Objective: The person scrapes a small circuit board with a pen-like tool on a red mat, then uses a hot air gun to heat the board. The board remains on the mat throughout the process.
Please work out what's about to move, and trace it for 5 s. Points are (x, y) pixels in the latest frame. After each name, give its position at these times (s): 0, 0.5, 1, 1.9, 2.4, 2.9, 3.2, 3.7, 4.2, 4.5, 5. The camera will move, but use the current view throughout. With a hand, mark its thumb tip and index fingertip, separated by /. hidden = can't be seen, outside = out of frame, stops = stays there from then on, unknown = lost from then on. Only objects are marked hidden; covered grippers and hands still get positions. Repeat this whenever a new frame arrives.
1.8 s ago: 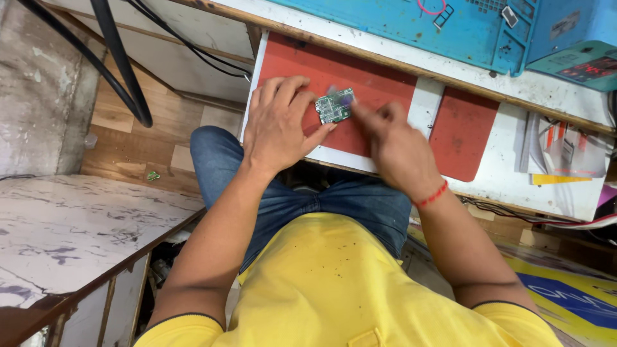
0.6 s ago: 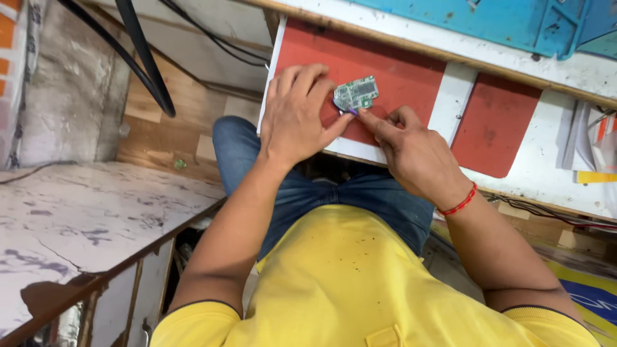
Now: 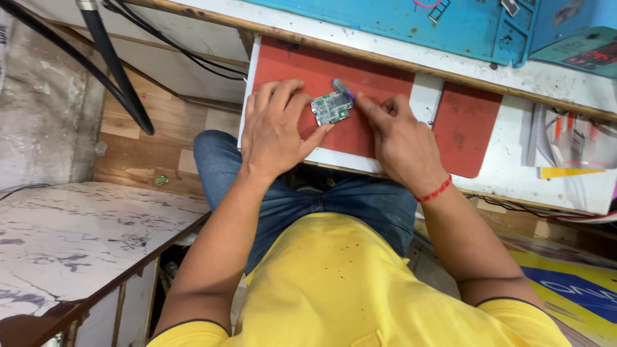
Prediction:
purple and teal toothbrush: (351, 96) (353, 97) (350, 95) (352, 101) (422, 107) (429, 112) stops
black hot air gun with hose: (87, 4) (87, 4) (87, 4) hidden hidden outside (306, 127) (257, 128) (231, 110) (245, 119) (248, 125)
right hand: (376, 125)/(357, 96) (378, 129)/(360, 99) (372, 131)/(358, 99) (374, 133)/(356, 105) (428, 120)/(435, 103) (403, 125)/(435, 98) (350, 141)/(362, 113) (318, 147)/(317, 105) (364, 121)/(340, 83) (359, 113)/(344, 88) (360, 111)/(348, 87)

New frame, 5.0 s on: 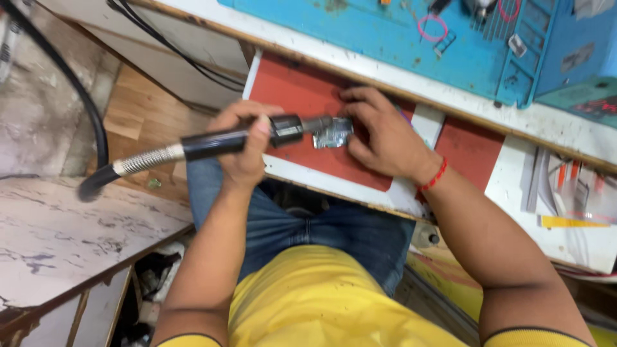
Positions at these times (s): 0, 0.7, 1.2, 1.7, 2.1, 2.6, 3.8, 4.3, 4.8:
small green circuit board: (333, 133) (329, 132) (328, 130) (327, 126) (324, 129) (324, 130) (324, 127) stops
black hot air gun with hose: (236, 140) (236, 140) (226, 138) (224, 135) (226, 136) (231, 137) (234, 149) (229, 141) (236, 146)
left hand: (262, 121)/(266, 115) (259, 118)/(262, 119) (256, 118)/(256, 116) (260, 119)/(257, 118) (252, 118)/(253, 117) (267, 126)/(263, 123) (265, 130)/(262, 125) (266, 127)/(262, 124) (273, 134)/(269, 131)

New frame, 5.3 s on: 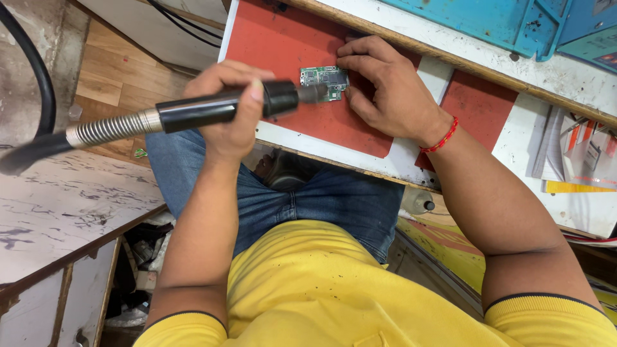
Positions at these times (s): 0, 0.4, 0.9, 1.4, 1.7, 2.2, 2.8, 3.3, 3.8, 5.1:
black hot air gun with hose: (220, 107) (219, 110) (209, 102) (205, 108) (216, 115) (212, 108) (221, 114) (208, 106) (214, 110) (209, 107)
left hand: (255, 82)/(250, 81) (254, 83)/(247, 81) (241, 76)/(238, 73) (246, 89)/(241, 84) (251, 91)/(248, 86) (248, 87)/(244, 81) (257, 92)/(248, 78) (246, 88)/(242, 80) (251, 93)/(246, 85) (252, 90)/(245, 83)
right hand: (352, 90)/(339, 60) (351, 92)/(340, 63) (349, 92)/(343, 63) (344, 108)/(332, 66) (345, 109)/(333, 68) (353, 91)/(338, 57) (344, 89)/(339, 57) stops

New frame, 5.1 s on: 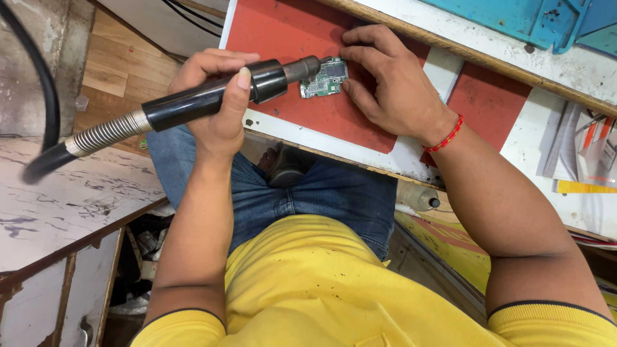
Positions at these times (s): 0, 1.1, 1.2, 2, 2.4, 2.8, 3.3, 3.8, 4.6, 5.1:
black hot air gun with hose: (207, 98) (203, 99) (216, 104) (216, 106) (211, 106) (213, 106) (206, 102) (207, 98) (218, 107) (215, 102)
right hand: (347, 85)/(342, 52) (351, 82)/(348, 52) (352, 81)/(347, 52) (340, 101)/(335, 57) (344, 98)/(340, 56) (347, 98)/(337, 54) (356, 84)/(342, 49) (348, 84)/(336, 47) stops

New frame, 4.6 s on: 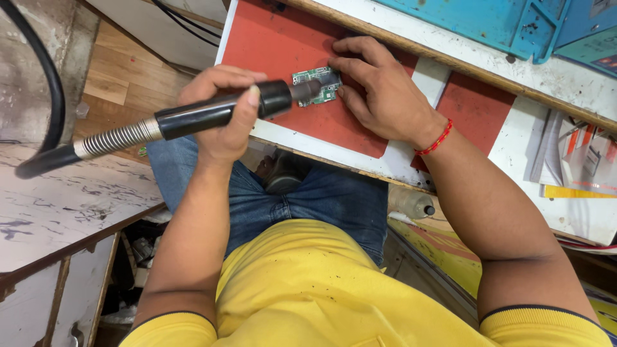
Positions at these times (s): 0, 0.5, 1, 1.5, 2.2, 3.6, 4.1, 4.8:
small green circuit board: (317, 86) (319, 87) (317, 86) (324, 81) (332, 80) (325, 90) (322, 86) (318, 80)
black hot air gun with hose: (216, 112) (213, 107) (207, 102) (210, 104) (215, 114) (213, 108) (212, 104) (219, 110)
right hand: (341, 92)/(331, 60) (341, 93)/(333, 61) (341, 92)/(333, 60) (344, 95)/(339, 62) (346, 101)/(337, 62) (340, 108)/(331, 68) (348, 92)/(336, 59) (342, 92)/(335, 59)

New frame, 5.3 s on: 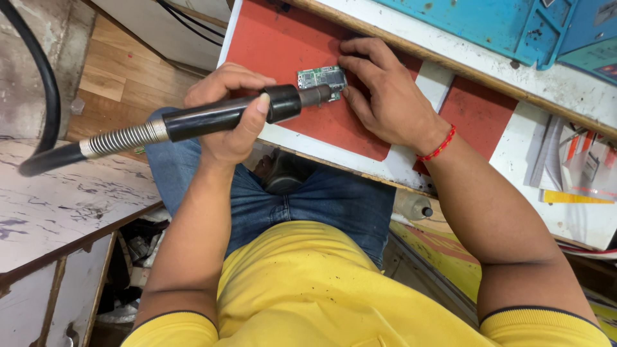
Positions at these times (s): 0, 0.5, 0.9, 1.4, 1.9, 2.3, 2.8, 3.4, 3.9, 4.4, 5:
small green circuit board: (321, 82) (321, 84) (321, 83) (323, 84) (324, 83) (325, 84) (330, 79) (337, 81) (337, 84) (332, 89) (331, 92)
black hot air gun with hose: (224, 115) (224, 111) (226, 115) (219, 108) (222, 107) (216, 105) (219, 107) (214, 107) (193, 90) (202, 106) (205, 110)
left hand: (260, 93)/(257, 80) (265, 91)/(260, 76) (264, 95)/(259, 81) (259, 88)/(255, 76) (265, 93)/(260, 81) (257, 85)/(254, 76) (260, 91)/(255, 81) (253, 86)/(251, 78) (228, 67)/(231, 61) (248, 96)/(248, 88) (243, 91)/(243, 81)
right hand: (346, 93)/(339, 59) (346, 93)/(339, 59) (345, 97)/(336, 62) (347, 93)/(339, 60) (349, 93)/(340, 60) (348, 92)/(340, 59) (346, 98)/(341, 54) (348, 102)/(346, 65) (354, 102)/(344, 64) stops

